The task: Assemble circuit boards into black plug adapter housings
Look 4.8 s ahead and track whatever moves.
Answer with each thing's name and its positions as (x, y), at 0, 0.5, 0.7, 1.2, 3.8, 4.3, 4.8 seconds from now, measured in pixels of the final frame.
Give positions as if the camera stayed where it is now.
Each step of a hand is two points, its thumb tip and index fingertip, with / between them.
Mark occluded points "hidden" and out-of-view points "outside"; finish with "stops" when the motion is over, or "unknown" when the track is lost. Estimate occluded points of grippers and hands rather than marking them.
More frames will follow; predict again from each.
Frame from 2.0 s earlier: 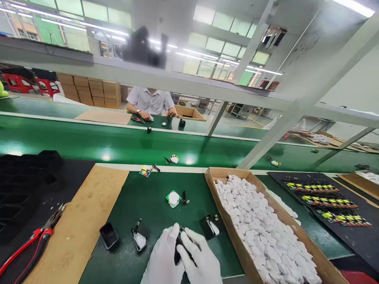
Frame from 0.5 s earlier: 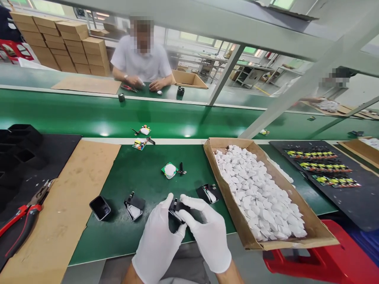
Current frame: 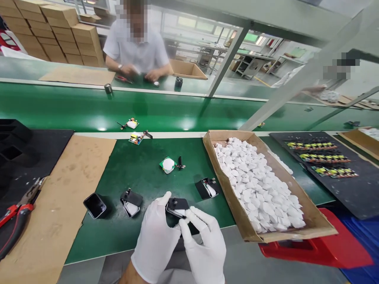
black plug adapter with circuit board: (176, 211) (176, 210) (175, 209) (176, 209) (176, 203) (177, 207) (177, 208)
left hand: (169, 214)/(169, 194) (170, 210)/(169, 196) (169, 208)/(168, 197) (169, 208)/(169, 198) (175, 215)/(172, 186) (174, 216)/(173, 194) (171, 216)/(173, 194)

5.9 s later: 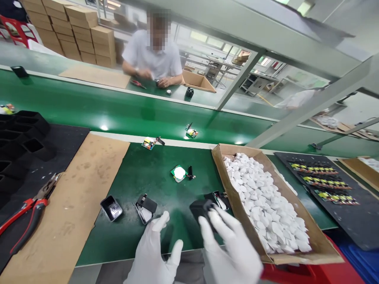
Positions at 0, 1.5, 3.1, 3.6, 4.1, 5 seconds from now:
black plug adapter with circuit board: (202, 211) (219, 223) (199, 232) (174, 231) (106, 204) (102, 171)
left hand: (169, 238)/(165, 215) (171, 241)/(168, 221) (193, 244)/(181, 215) (177, 237)/(171, 203) (120, 226)/(124, 181) (122, 177)/(98, 158)
right hand: (200, 218)/(201, 209) (220, 219)/(229, 227) unknown

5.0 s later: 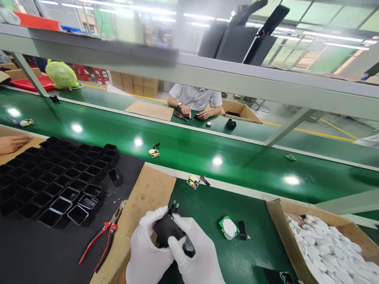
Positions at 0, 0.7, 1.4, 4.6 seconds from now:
black plug adapter with circuit board: (171, 233) (180, 152) (158, 202) (158, 202)
circuit board with white pad and black plug cap: (155, 152) (148, 146) (167, 161) outside
left hand: (177, 231)/(160, 209) (155, 153)/(149, 150) (189, 171)/(184, 157) outside
right hand: (173, 234)/(168, 215) (177, 153)/(180, 151) (247, 224)/(230, 217) outside

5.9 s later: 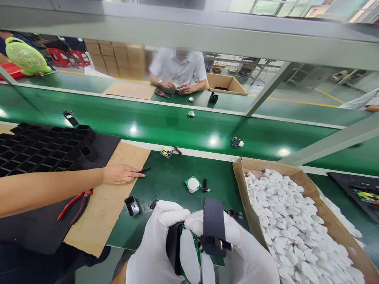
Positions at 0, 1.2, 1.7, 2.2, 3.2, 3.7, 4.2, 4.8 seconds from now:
circuit board with white pad and black plug cap: (194, 249) (185, 249) (183, 247) (179, 240) (185, 216) (197, 209) (209, 206) (215, 273)
black adapter housing: (175, 247) (171, 246) (171, 244) (174, 242) (179, 222) (202, 225) (206, 225) (212, 277)
left hand: (193, 241)/(186, 216) (194, 243)/(182, 219) (194, 238)/(185, 220) (194, 233)/(186, 220) (176, 216)/(181, 201) (203, 232)/(195, 207) (201, 238)/(198, 211) outside/(217, 271)
right hand: (197, 228)/(195, 238) (187, 231)/(183, 224) (180, 239)/(179, 227) (168, 257)/(169, 210) (182, 232)/(182, 221) (214, 227)/(191, 212) (213, 230)/(210, 216) (222, 259)/(211, 235)

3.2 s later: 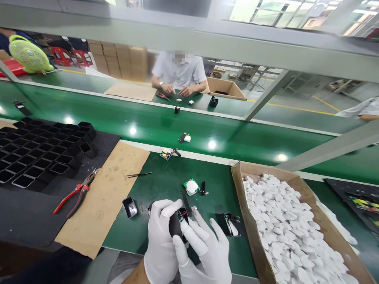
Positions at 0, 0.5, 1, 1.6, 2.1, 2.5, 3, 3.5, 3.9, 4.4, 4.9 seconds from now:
circuit board with white pad and black plug cap: (183, 219) (196, 211) (207, 210) (212, 277) (205, 250) (200, 244) (200, 247) (197, 247) (199, 243) (196, 244) (183, 258)
black adapter housing: (178, 224) (200, 228) (204, 228) (209, 281) (200, 250) (198, 247) (198, 250) (196, 250) (197, 247) (193, 249) (177, 264)
left hand: (175, 218)/(180, 203) (201, 235)/(194, 210) (199, 241)/(196, 214) outside/(214, 275) (202, 270)/(202, 235) (201, 250)/(193, 224) (195, 245)/(189, 228) (194, 246)/(187, 229) (194, 243)/(189, 228) (195, 253)/(191, 229) (178, 266)/(174, 241)
right hand: (180, 235)/(180, 224) (211, 231)/(189, 214) (211, 234)/(208, 219) (219, 263)/(209, 239) (222, 240)/(217, 231) (206, 264)/(211, 244) (209, 268)/(210, 249) (204, 266)/(204, 247) (205, 264)/(203, 247) (203, 267)/(198, 241) (186, 277)/(186, 255)

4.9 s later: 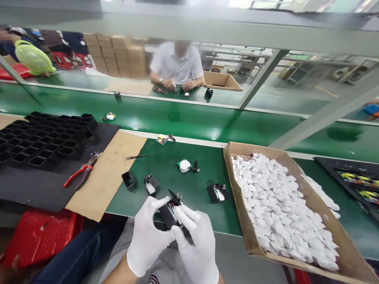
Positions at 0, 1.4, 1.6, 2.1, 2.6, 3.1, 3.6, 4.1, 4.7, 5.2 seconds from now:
circuit board with white pad and black plug cap: (175, 210) (175, 220) (184, 202) (188, 194) (189, 194) (190, 191) (190, 192) (189, 202) (184, 209) (186, 203)
black adapter housing: (170, 215) (171, 224) (182, 205) (187, 197) (187, 198) (187, 195) (187, 195) (186, 205) (179, 214) (184, 206)
left hand: (172, 219)/(168, 199) (173, 219)/(171, 206) (180, 200)/(183, 196) (182, 206)/(183, 188) (183, 208)/(183, 187) (171, 207)/(174, 194) (170, 205)/(172, 193) (181, 215)/(179, 192) (179, 223)/(181, 199) (182, 210)/(176, 191)
right hand: (176, 222)/(177, 205) (175, 218)/(178, 216) (184, 200)/(184, 197) (188, 197)/(189, 193) (188, 200)/(188, 192) (189, 196)/(189, 190) (193, 199)/(189, 193) (185, 208)/(195, 196) (181, 216)/(186, 203) (191, 205)/(189, 200)

